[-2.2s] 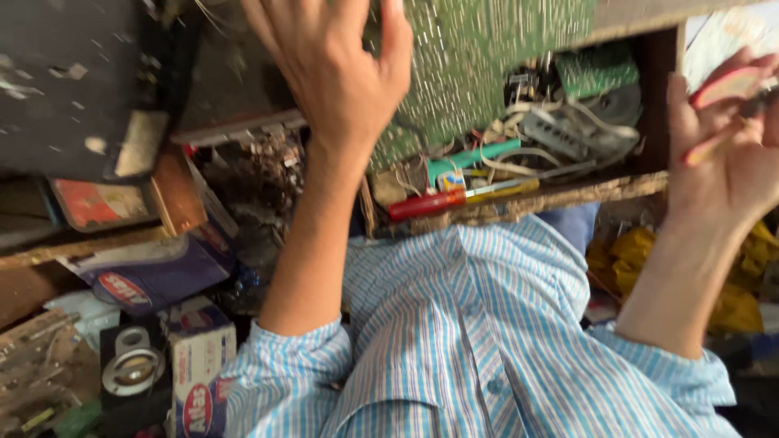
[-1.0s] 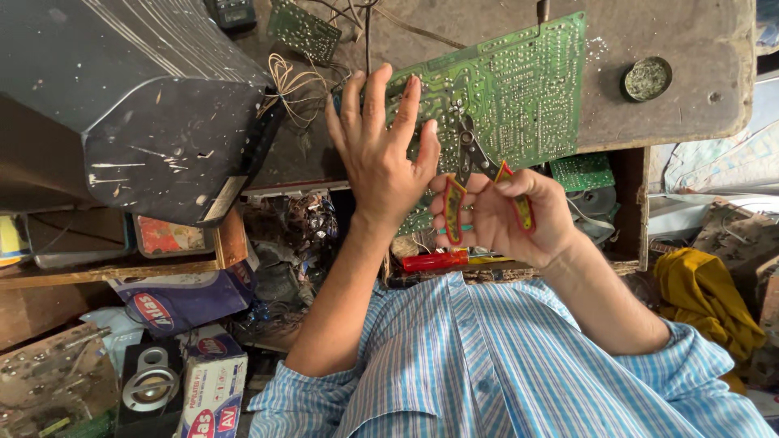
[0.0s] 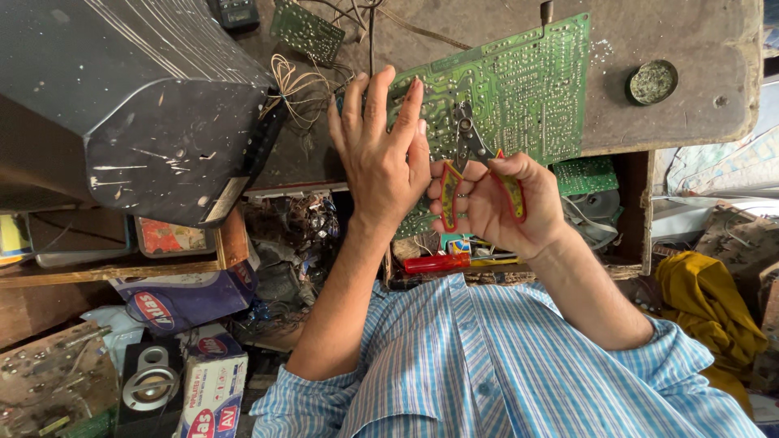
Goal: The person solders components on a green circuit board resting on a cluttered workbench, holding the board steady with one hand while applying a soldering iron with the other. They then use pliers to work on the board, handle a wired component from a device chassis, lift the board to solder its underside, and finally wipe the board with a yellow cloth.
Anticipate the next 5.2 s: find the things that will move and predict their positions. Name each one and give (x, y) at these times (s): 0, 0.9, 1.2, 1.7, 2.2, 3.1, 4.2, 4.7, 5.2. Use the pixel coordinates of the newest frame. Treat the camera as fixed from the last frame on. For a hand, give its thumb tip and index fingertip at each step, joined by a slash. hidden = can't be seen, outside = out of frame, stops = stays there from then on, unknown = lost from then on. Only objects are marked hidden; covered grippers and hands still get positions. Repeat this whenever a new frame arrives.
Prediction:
large circuit board, green on one side and brown on the other: (483, 112) (511, 93) (530, 81) (554, 76) (561, 77) (542, 78) (577, 60) (578, 62) (587, 52)
cutting pliers with red and yellow handles: (473, 152) (503, 133) (526, 122) (554, 144) (568, 132) (542, 127) (580, 108) (578, 108) (588, 98)
left hand: (421, 125)/(419, 85) (447, 110)/(448, 67) (464, 100)/(466, 55) (488, 94)/(491, 48) (490, 92)/(497, 47) (477, 93)/(479, 49) (508, 74)/(513, 29) (508, 76)/(514, 33) (517, 68)/(523, 23)
right hand: (500, 155)/(434, 170) (531, 139)/(459, 154) (555, 127)/(483, 142) (591, 148)/(497, 170) (597, 135)/(514, 158) (573, 130)/(509, 154) (608, 111)/(529, 135) (605, 113)/(526, 138) (616, 101)/(535, 127)

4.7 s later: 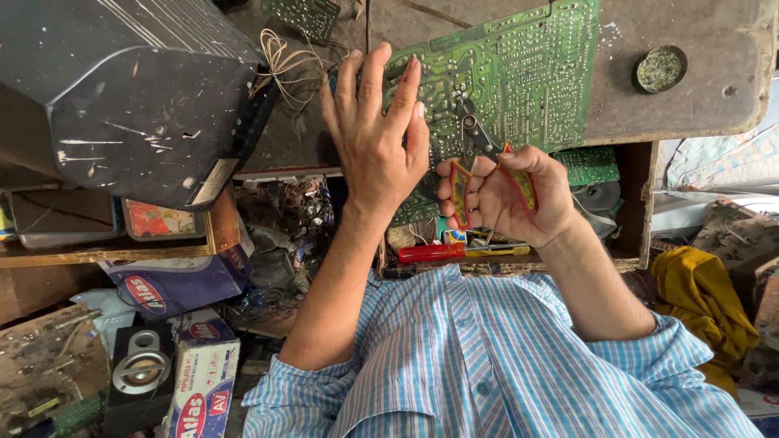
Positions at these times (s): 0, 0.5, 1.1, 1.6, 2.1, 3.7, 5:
large circuit board, green on one side and brown on the other: (483, 97) (493, 87) (494, 86) (479, 98) (471, 115) (444, 121) hidden
cutting pliers with red and yellow handles: (480, 147) (487, 140) (484, 141) (470, 147) (462, 155) (532, 208) (532, 208)
left hand: (417, 108)/(416, 66) (427, 99)/(425, 56) (427, 100)/(425, 57) (416, 107)/(415, 67) (408, 124)/(406, 82) (320, 91)/(311, 65) (261, 43)/(260, 41)
right hand: (510, 151)/(440, 170) (521, 139)/(450, 159) (516, 143)/(448, 161) (486, 154)/(440, 168) (476, 169)/(433, 183) (586, 48)/(579, 36) unknown

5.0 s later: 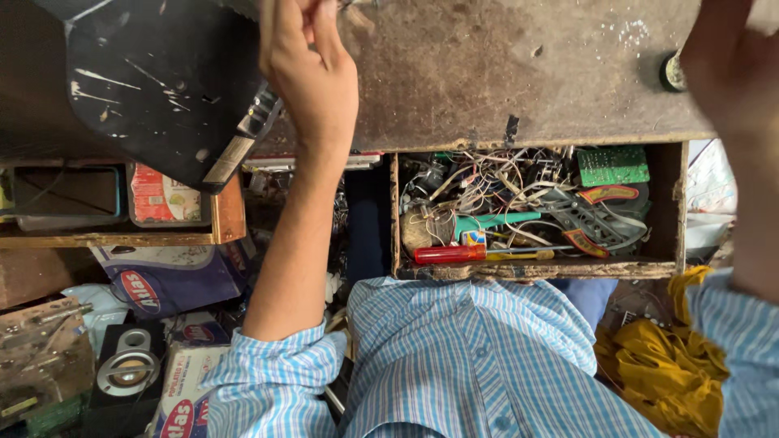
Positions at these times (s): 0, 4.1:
left hand: outside (429, 206)/(433, 198)

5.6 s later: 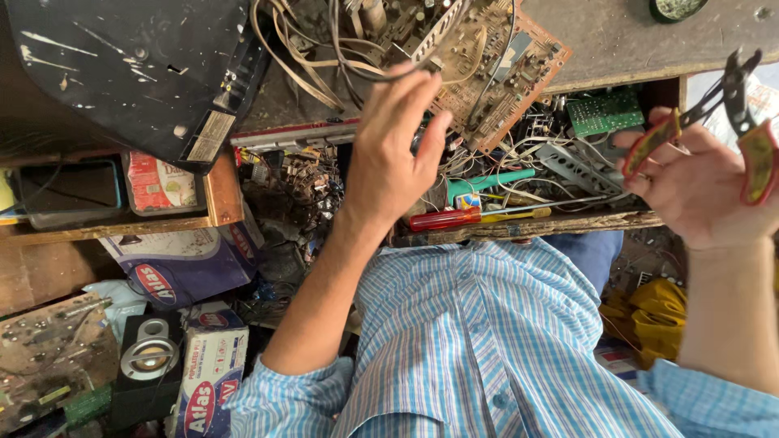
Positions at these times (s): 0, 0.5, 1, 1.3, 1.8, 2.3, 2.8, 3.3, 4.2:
large circuit board, green on one side and brown on the other: (463, 58) (453, 46) (438, 50) (425, 58) (424, 66) (443, 75) (428, 62) (428, 65) (428, 57)
cutting pliers with red and yellow handles: (724, 109) (601, 42) (622, 52) (641, 56) (695, 130) (541, 101) (470, 94) (467, 95) (466, 86)
left hand: (450, 115)/(440, 79) (414, 53)/outside (406, 41)/(404, 11) (397, 42)/(403, 22) (397, 46)/(404, 27) (409, 55)/(416, 39) (407, 54)/(416, 42) (410, 56)/(420, 45) (410, 49)/(422, 38)
right hand: (765, 146)/(655, 125) (587, 118)/(571, 76) (619, 148)/(603, 39) (660, 143)/(637, 26) (747, 199)/(723, 110) (536, 151)/(563, 72) (467, 131)/(480, 61) (464, 130)/(474, 66) (465, 125)/(472, 56)

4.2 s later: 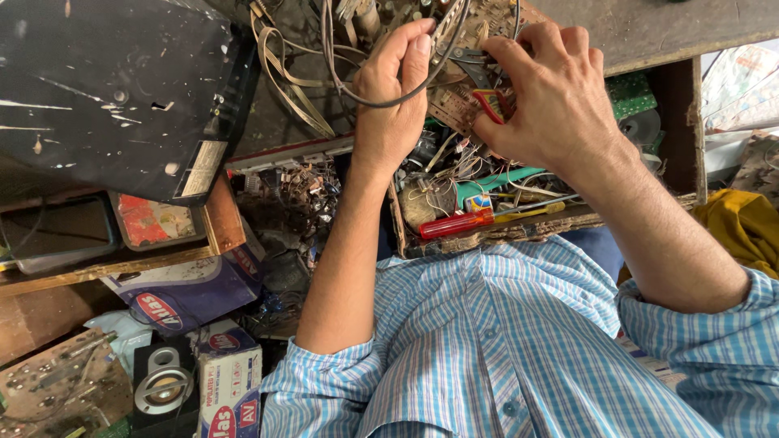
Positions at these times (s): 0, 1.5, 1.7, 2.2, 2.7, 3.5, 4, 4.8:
large circuit board, green on one side and brown on the other: (450, 46) (446, 37) (446, 37) (449, 38) (458, 32) (467, 40) (470, 40) (475, 39)
left hand: (422, 39)/(431, 25) (417, 28)/(425, 17) (417, 28)/(425, 18) (416, 29)/(426, 19) (423, 24)/(431, 14) (434, 30)/(441, 20) (436, 31)/(442, 21) (441, 29)/(450, 16)
right hand: (485, 119)/(490, 41) (483, 110)/(485, 33) (484, 110)/(485, 34) (481, 111)/(488, 39) (486, 104)/(488, 36) (498, 110)/(503, 41) stops

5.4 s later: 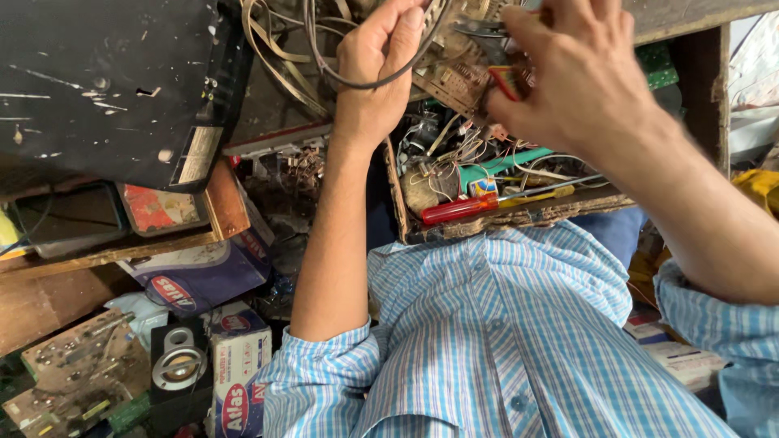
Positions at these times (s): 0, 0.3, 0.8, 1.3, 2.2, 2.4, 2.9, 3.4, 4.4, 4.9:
large circuit board, green on one side and brown on the other: (450, 34) (473, 40) (459, 37) (441, 21) (452, 31) (449, 31) (450, 30) (441, 31) stops
cutting pliers with red and yellow handles: (502, 51) (601, 156) (581, 130) stops
left hand: (415, 10)/outside (414, 13)/outside (422, 21)/(427, 3) (408, 10)/outside (413, 20)/outside (413, 23)/outside (410, 24)/outside (408, 25)/outside stops
right hand: (503, 97)/(518, 25) (588, 190)/(588, 119) (464, 37)/(466, 31) (444, 27)/(453, 17) (454, 33)/(455, 27) (453, 32)/(459, 36) (451, 37)/(456, 31) (447, 37)/(452, 37) (441, 41)/(446, 39) (437, 37)/(448, 43)

